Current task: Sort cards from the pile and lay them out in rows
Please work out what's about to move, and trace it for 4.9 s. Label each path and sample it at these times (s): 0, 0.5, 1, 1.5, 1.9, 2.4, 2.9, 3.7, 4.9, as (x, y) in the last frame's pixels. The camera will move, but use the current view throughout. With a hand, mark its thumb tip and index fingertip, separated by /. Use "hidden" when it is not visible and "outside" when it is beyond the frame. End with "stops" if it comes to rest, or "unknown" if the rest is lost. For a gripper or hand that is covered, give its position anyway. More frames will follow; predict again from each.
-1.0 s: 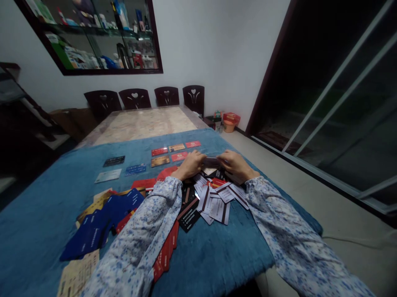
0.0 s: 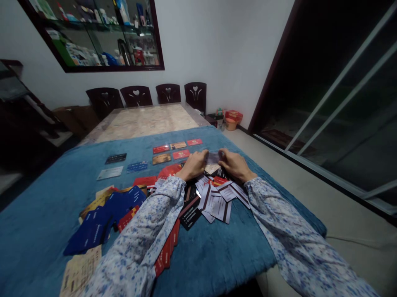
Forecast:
white card with printed text: (213, 158) (213, 157) (212, 157) (212, 158) (208, 160) (198, 162) (176, 165) (130, 170) (102, 176)
left hand: (201, 163)/(209, 154) (202, 162)/(208, 152) (203, 164)/(207, 154) (203, 164)/(206, 158) (200, 165)/(200, 162) (191, 167)/(191, 164) (170, 170)/(172, 166) (131, 176)/(132, 171) (104, 184)/(108, 177)
right hand: (220, 162)/(218, 154) (219, 163)/(216, 151) (219, 163)/(217, 152) (219, 164)/(216, 154) (217, 166)/(214, 159) (209, 168)/(207, 162) (189, 168)/(189, 163) (151, 171)/(152, 166) (122, 179)/(124, 172)

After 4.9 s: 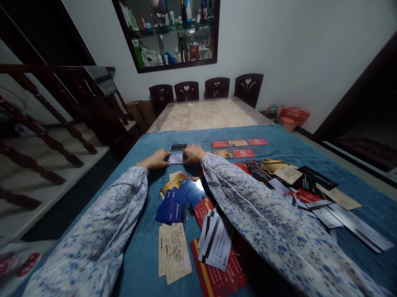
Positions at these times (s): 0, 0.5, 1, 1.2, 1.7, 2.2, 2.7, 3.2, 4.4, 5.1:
white card with printed text: (176, 158) (176, 158) (175, 158) (176, 158) (176, 157) (184, 157) stops
beige card with printed text: (288, 174) (288, 174) (288, 174) (288, 174) (288, 174) (288, 174) (288, 174) (288, 174) (284, 169) (282, 166)
left hand: (170, 165)/(171, 160) (169, 165)/(169, 163) (169, 164)/(169, 162) (168, 163)/(169, 162) (168, 161)/(169, 156) (190, 147)/(186, 152) (224, 151)/(222, 155) (259, 164)/(259, 166) (286, 179)/(276, 177) (276, 174)/(271, 177)
right hand: (184, 164)/(184, 158) (185, 164)/(185, 159) (185, 162)/(183, 158) (186, 163)/(182, 157) (185, 161)/(184, 156) (199, 148)/(200, 148) (242, 148)/(240, 148) (293, 156)/(284, 158) (293, 169)/(281, 168) (288, 169)/(278, 167)

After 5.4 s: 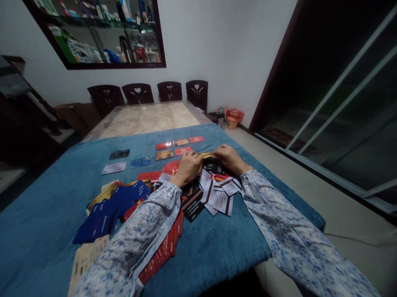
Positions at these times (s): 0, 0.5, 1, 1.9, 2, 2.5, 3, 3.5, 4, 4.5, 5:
beige card with printed text: (207, 156) (205, 155) (206, 157) (204, 157) (203, 157) (204, 155) (205, 156) (201, 147) stops
left hand: (201, 161)/(202, 164) (195, 157)/(199, 155) (194, 158)/(200, 153) (194, 161)/(199, 155) (194, 161)/(199, 155) (196, 162)/(198, 152) (197, 163)/(198, 155) (194, 155)/(194, 149) (194, 152)/(193, 147) (195, 153)/(193, 150) (195, 153)/(193, 152)
right hand: (214, 156)/(209, 157) (213, 151)/(208, 152) (213, 151)/(208, 151) (212, 156)/(208, 152) (212, 158)/(207, 152) (212, 160)/(207, 149) (212, 160)/(207, 151) (209, 152)/(203, 144) (207, 148)/(205, 145) stops

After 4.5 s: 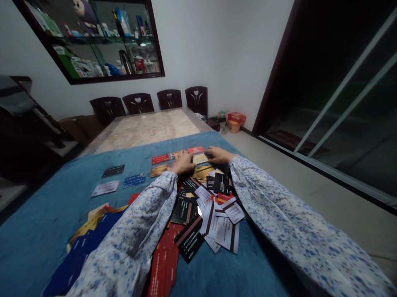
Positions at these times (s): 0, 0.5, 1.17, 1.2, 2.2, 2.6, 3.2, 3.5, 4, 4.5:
black card with white text: (221, 183) (221, 183) (221, 183) (221, 183) (221, 183) (221, 183) (221, 183) (229, 180) stops
left hand: (195, 166)/(193, 162) (195, 166)/(193, 164) (197, 166)/(195, 167) (197, 166)/(195, 167) (200, 163)/(202, 161) (211, 168)/(214, 165) (219, 177)/(228, 176) (219, 179)/(229, 176) (220, 180)/(224, 178) (220, 182)/(221, 181)
right hand: (208, 161)/(203, 157) (207, 162)/(206, 159) (206, 164)/(206, 159) (206, 164)/(206, 160) (217, 159)/(215, 156) (227, 163)/(225, 162) (232, 177)/(234, 173) (231, 181)/(234, 177) (229, 182)/(225, 178) (233, 184)/(228, 179)

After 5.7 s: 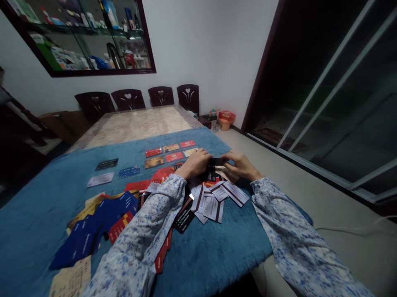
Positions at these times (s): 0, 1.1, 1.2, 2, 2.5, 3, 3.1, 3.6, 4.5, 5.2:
black card with white text: (216, 162) (215, 159) (215, 159) (215, 159) (215, 161) (212, 161) (210, 161) (191, 161) (131, 166) (111, 168)
left hand: (205, 161)/(210, 162) (203, 164)/(209, 156) (202, 164)/(208, 156) (206, 166)/(208, 158) (207, 166)/(207, 162) (205, 168)/(204, 164) (203, 168)/(203, 164) (184, 168)/(185, 163) (127, 176)/(127, 170) (107, 176)/(111, 169)
right hand: (224, 163)/(218, 161) (222, 165)/(216, 157) (221, 167)/(216, 157) (220, 165)/(217, 154) (221, 167)/(216, 156) (219, 167)/(215, 157) (218, 167)/(213, 157) (200, 166)/(196, 156) (145, 172)/(144, 164) (126, 172)/(125, 164)

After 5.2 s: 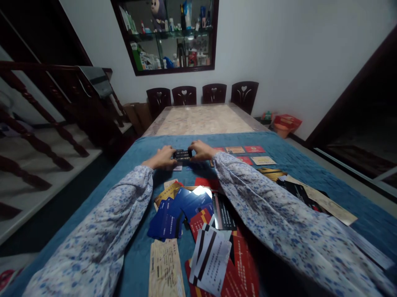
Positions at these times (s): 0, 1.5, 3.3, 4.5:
right hand: (190, 161)/(189, 153) (183, 157)/(181, 154) (190, 150)/(189, 150) (221, 169)/(216, 170)

